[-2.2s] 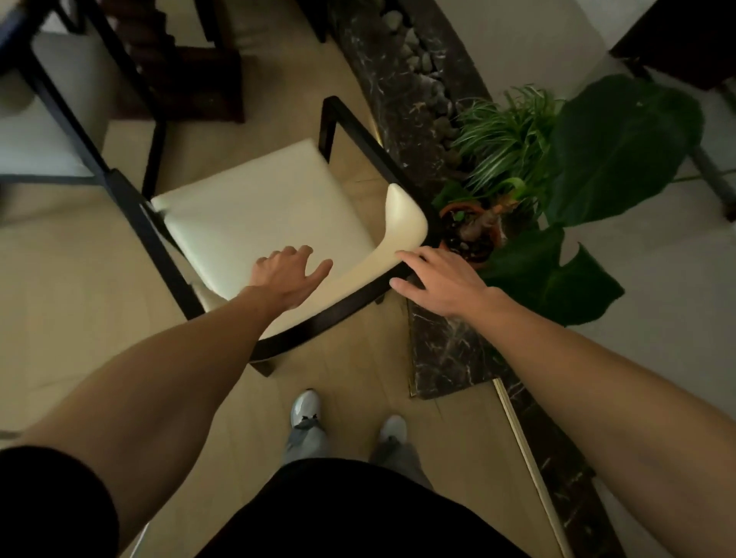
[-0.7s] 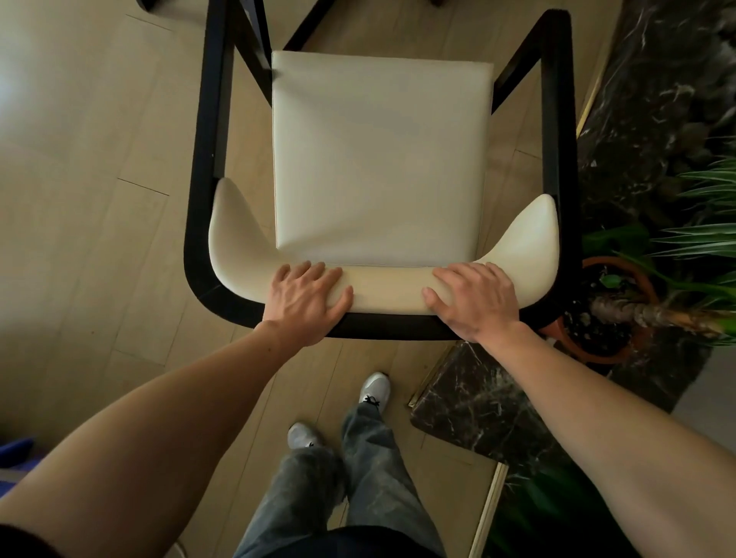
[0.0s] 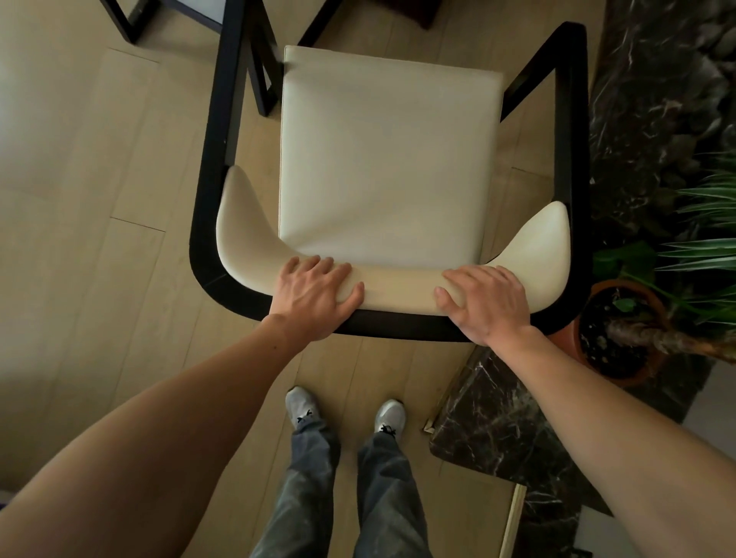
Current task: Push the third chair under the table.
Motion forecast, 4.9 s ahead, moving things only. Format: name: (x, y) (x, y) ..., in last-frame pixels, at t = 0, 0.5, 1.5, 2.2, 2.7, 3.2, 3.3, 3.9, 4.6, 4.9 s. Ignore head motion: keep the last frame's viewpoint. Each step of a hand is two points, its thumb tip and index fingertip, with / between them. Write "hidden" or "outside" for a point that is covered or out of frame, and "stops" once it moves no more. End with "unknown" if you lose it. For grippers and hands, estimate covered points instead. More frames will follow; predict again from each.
cream padded armchair with black frame: (385, 190) (374, 135) (395, 58) (414, 16) outside outside outside outside stops
left hand: (357, 281)/(342, 270) (345, 225)/(333, 223) (357, 125)/(350, 145) (373, 82)/(367, 103) (389, 56)/(385, 71) (390, 30)/(386, 46) (395, 22)/(388, 41) outside/(391, 12) outside/(391, 10) outside/(390, 12)
right hand: (440, 287)/(450, 280) (428, 234)/(439, 234) (450, 141)/(455, 148) (467, 95)/(469, 109) (481, 65)/(483, 85) (483, 47)/(486, 69) (485, 42)/(488, 63) (489, 2)/(490, 28) outside/(490, 24) outside/(491, 25)

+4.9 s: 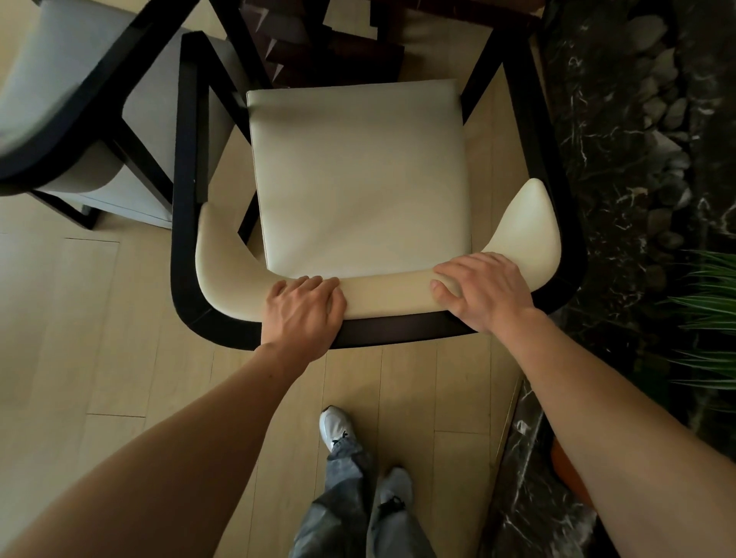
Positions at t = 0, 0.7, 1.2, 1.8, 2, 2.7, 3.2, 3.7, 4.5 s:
cream padded armchair with black frame: (363, 205) (365, 210) (377, 244) (375, 233) (363, 216) (348, 168) (340, 152) (337, 150) (327, 146)
left hand: (332, 291)/(331, 289) (330, 293)/(331, 298) (321, 329)/(325, 322) (310, 308)/(316, 308) (299, 286)/(306, 286) (273, 223)/(281, 228) (265, 209)/(272, 215) stops
right hand: (435, 279)/(441, 274) (434, 288)/(440, 282) (424, 346)/(435, 334) (415, 327)/(427, 323) (403, 304)/(415, 304) (370, 241)/(387, 254) (360, 227)/(379, 241) (361, 226)/(380, 242) (365, 228)/(381, 236)

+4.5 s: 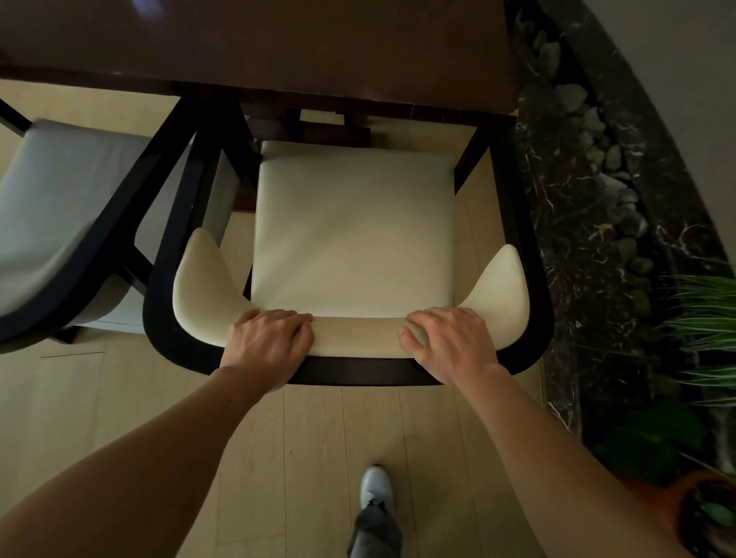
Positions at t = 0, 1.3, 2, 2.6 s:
cream padded armchair with black frame: (354, 251) (339, 251) (295, 269) (281, 269)
left hand: (303, 323)/(306, 324) (283, 331)/(288, 327) (222, 348)/(236, 339) (225, 350)/(230, 344)
right hand: (405, 325)/(415, 325) (388, 340)/(401, 340) (329, 369)/(351, 366) (320, 370)/(342, 371)

